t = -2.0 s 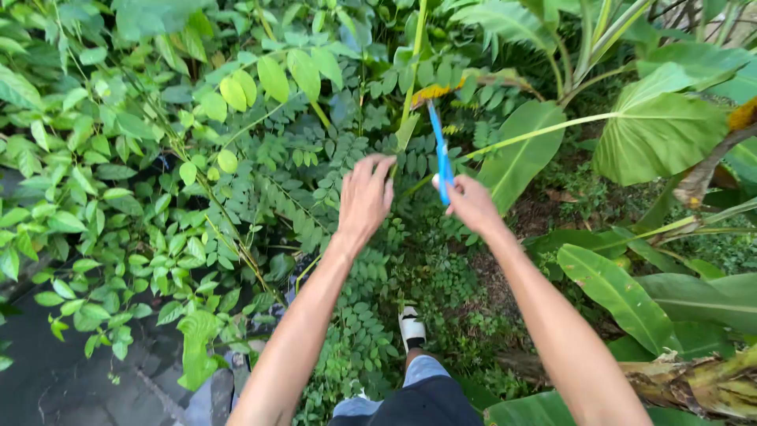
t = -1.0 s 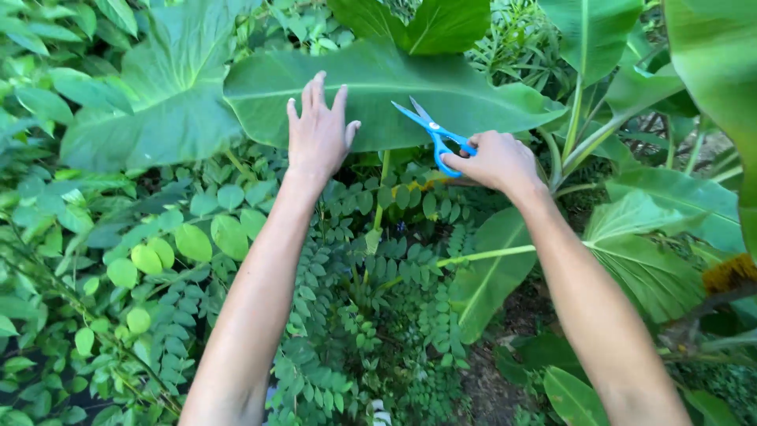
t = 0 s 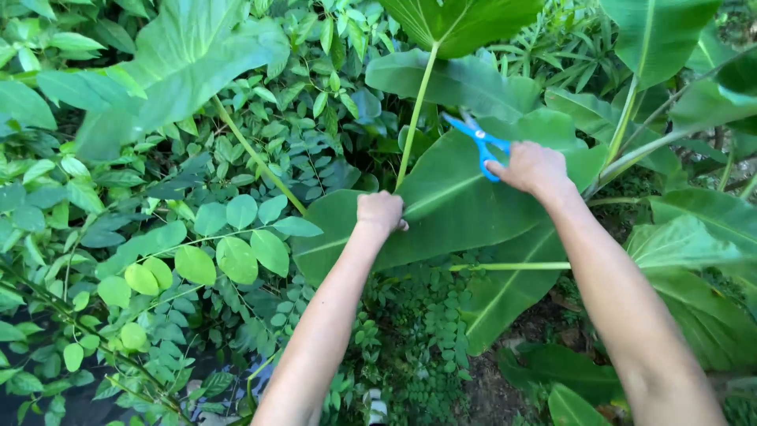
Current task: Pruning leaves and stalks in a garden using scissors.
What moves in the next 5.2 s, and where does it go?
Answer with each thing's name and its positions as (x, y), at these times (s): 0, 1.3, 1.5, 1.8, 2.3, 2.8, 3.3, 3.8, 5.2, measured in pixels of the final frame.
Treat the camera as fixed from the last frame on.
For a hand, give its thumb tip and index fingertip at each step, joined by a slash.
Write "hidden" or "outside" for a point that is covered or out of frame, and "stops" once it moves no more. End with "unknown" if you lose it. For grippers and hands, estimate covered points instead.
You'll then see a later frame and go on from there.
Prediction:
blue scissors: (481, 142) (449, 103) (439, 100) (444, 92) (374, 120) (360, 112) (307, 117) (321, 109) (238, 129)
large banana leaf: (438, 201) (411, 155) (417, 150) (419, 150) (439, 151) (431, 147) (439, 136) (451, 133) (419, 126)
large pale taro leaf: (183, 71) (183, 71) (183, 71) (183, 71) (183, 71) (183, 71) (192, 72) (161, 79) (125, 42)
left hand: (409, 224)/(394, 208) (434, 127)/(402, 109) (432, 123)/(402, 107) (433, 124)/(402, 110) (410, 159)/(374, 134) (356, 147)/(349, 144) (237, 107)/(227, 60) (219, 115)/(186, 79) (139, 105)/(129, 108)
right hand: (486, 166)/(517, 158) (449, 123)/(484, 128) (443, 118)/(473, 118) (447, 111)/(472, 109) (396, 139)/(410, 122) (378, 129)/(394, 117) (325, 135)/(343, 109) (340, 128)/(359, 99) (257, 145)/(265, 114)

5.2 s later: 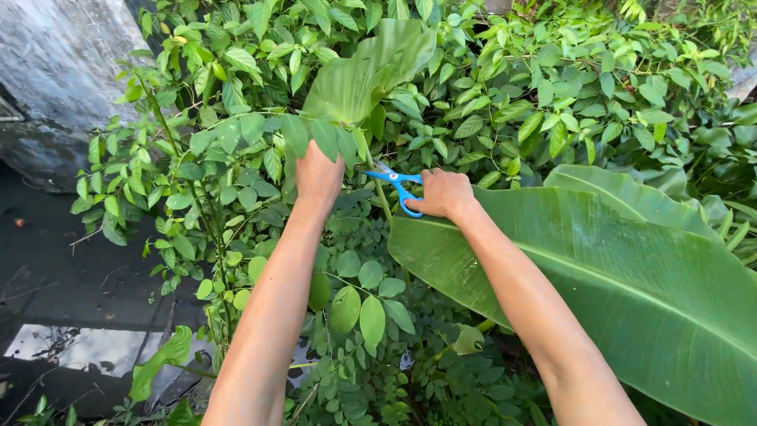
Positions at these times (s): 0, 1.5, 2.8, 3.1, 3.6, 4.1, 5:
blue scissors: (399, 182) (477, 151) outside outside (655, 257) (612, 322) (561, 300)
large banana leaf: (580, 278) (620, 286) (626, 223) (661, 189) (597, 235) (585, 313) (602, 302)
large pale taro leaf: (361, 83) hidden hidden hidden (376, 259) stops
upright green taro stalk: (553, 288) (553, 288) (553, 288) (553, 288) (553, 288) (553, 288) (536, 282)
left hand: (338, 141)/(331, 137) (465, 220)/(449, 179) (588, 218)/(623, 202) (578, 186)/(628, 161) (552, 228)/(579, 202) (504, 276)/(527, 265) (550, 273)/(548, 260)
right hand: (405, 204)/(429, 180) (484, 182)/(523, 158) outside (744, 305)/outside (652, 285)/(696, 288) (603, 352)/(646, 342) (567, 331)/(592, 308)

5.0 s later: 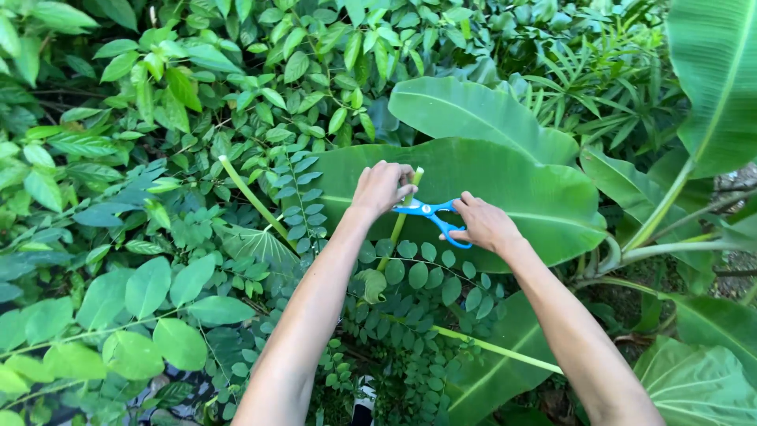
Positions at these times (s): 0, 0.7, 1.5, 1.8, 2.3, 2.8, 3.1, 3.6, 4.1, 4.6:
blue scissors: (432, 213) (433, 132) (315, 183) (302, 185) (294, 185) (362, 116) (471, 116) (570, 297) (567, 404) (574, 414)
large banana leaf: (461, 201) (445, 159) (454, 214) (450, 207) (451, 207) (446, 203) (441, 183) (450, 295) (418, 296) (418, 296)
upright green taro stalk: (401, 215) (392, 263) stops
slanted green taro stalk: (255, 202) (255, 202) (251, 152) (247, 152) (243, 152) (270, 207) (286, 240) stops
left hand: (415, 194)/(409, 183) (310, 147)/(276, 118) (259, 167)/(226, 146) (247, 162)/(238, 146) (249, 159)/(239, 154) (371, 228)/(362, 190) (392, 189)/(399, 151) (468, 272)/(485, 239) (496, 341)/(519, 315) (517, 376)/(535, 362)
right hand: (444, 238)/(456, 209) (440, 164)/(467, 147) (340, 197)/(342, 162) (326, 201)/(329, 171) (316, 196)/(323, 179) (378, 137)/(394, 117) (474, 147)/(503, 135) (541, 323)/(580, 329) (542, 412)/outside (562, 413)/outside

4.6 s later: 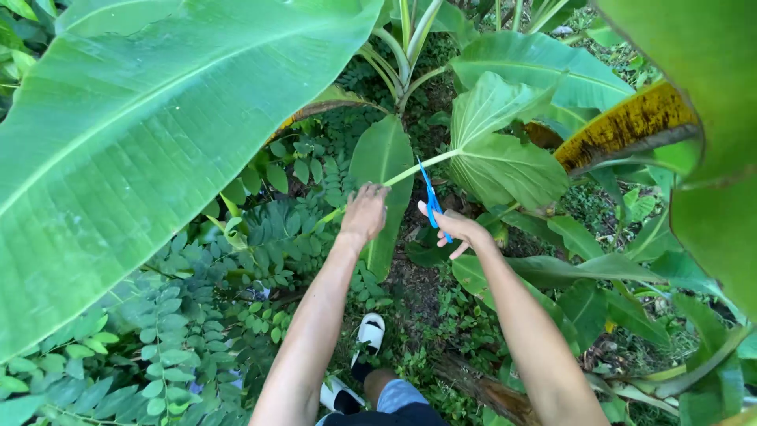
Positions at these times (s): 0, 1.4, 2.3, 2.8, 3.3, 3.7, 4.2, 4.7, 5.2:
blue scissors: (432, 201) (356, 226) (339, 257) (299, 272) (284, 254) (291, 290) (298, 284) (273, 278) (280, 276)
small curled taro leaf: (234, 231) (234, 231) (234, 231) (234, 231) (234, 231) (234, 231) (230, 266) (225, 268) (226, 273)
left hand: (381, 208)/(386, 188) (305, 266)/(300, 239) (294, 299)/(287, 273) (256, 328)/(242, 305) (234, 281)/(215, 255) (248, 277)/(248, 244) (225, 303)/(226, 289) (212, 309)/(211, 297) (204, 321)/(200, 308)
right hand: (421, 206)/(437, 225) (347, 249)/(382, 237) (346, 279)/(365, 266) (312, 288)/(328, 262) (294, 272)/(312, 254) (300, 303)/(314, 284) (307, 302)/(323, 282) (281, 292)/(293, 265) (287, 287)/(296, 273)

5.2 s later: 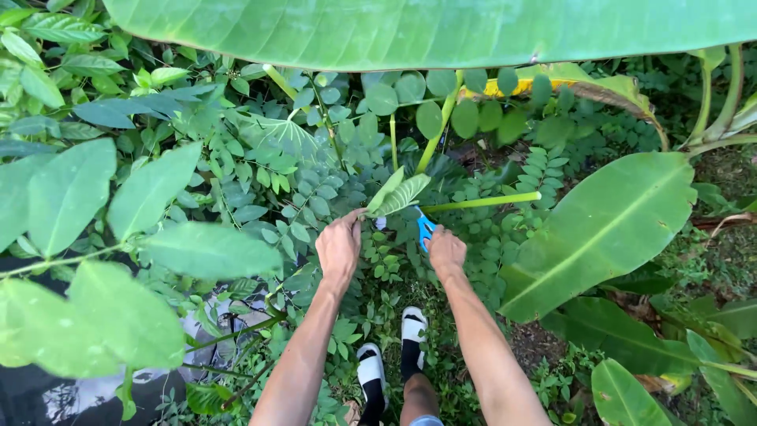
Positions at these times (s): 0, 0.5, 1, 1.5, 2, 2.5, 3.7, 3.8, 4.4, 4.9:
blue scissors: (425, 228) (476, 253) (487, 264) (502, 229) (465, 251) (472, 245) (456, 233) (453, 238) (451, 223) (434, 208)
small curled taro leaf: (396, 194) (409, 239) (427, 256) stops
left hand: (358, 223)/(362, 209) (393, 245)/(387, 251) (429, 276)/(414, 274) (448, 259)/(454, 239) (416, 254)/(418, 236) (419, 214)/(428, 190) (409, 237)/(412, 221) (409, 237)/(413, 220) (403, 232)/(410, 216) (396, 235)/(401, 218)
right hand: (423, 242)/(439, 237) (463, 275)/(501, 271) (480, 284)/(512, 285) (495, 243)/(513, 258) (457, 267)/(484, 273) (473, 259)/(483, 275) (446, 246)/(464, 258) (440, 249)/(459, 266) (444, 231)/(451, 248) (420, 223)/(455, 224)

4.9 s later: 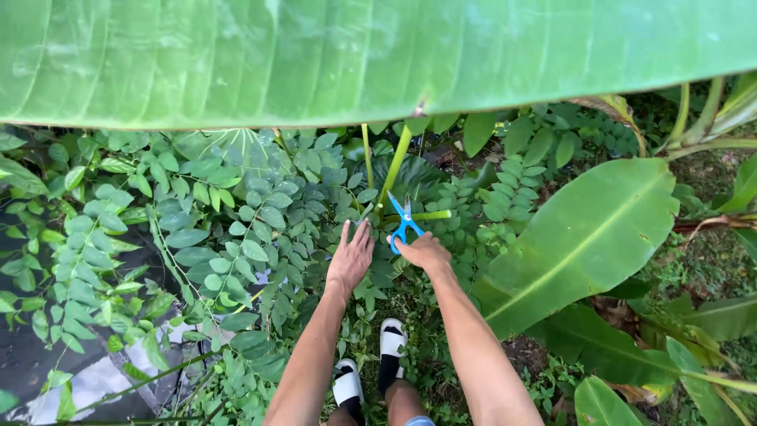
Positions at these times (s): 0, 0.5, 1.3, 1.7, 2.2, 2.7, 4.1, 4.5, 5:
blue scissors: (406, 221) (420, 235) (396, 194) (400, 205) (401, 226) (398, 264) (394, 217) (378, 218) (327, 219)
shrub branch with oval leaves: (300, 152) (300, 152) (300, 152) (300, 152) (300, 152) (300, 152) (300, 152) (191, 242) (124, 339)
left hand: (364, 254)/(369, 235) (370, 249)/(378, 230) (370, 239)/(376, 215) (362, 247)/(371, 225) (345, 280)/(362, 249) (287, 254)/(310, 217) (335, 206)/(340, 180) (281, 222)/(285, 193) (231, 258)/(239, 223)
right hand: (390, 239)/(429, 238) (407, 242)/(420, 261) (385, 212)/(424, 204) (392, 222)/(412, 229) (398, 252)/(421, 255) (394, 298)/(419, 300) (387, 245)/(414, 239) (373, 248)/(401, 236) (333, 248)/(359, 225)

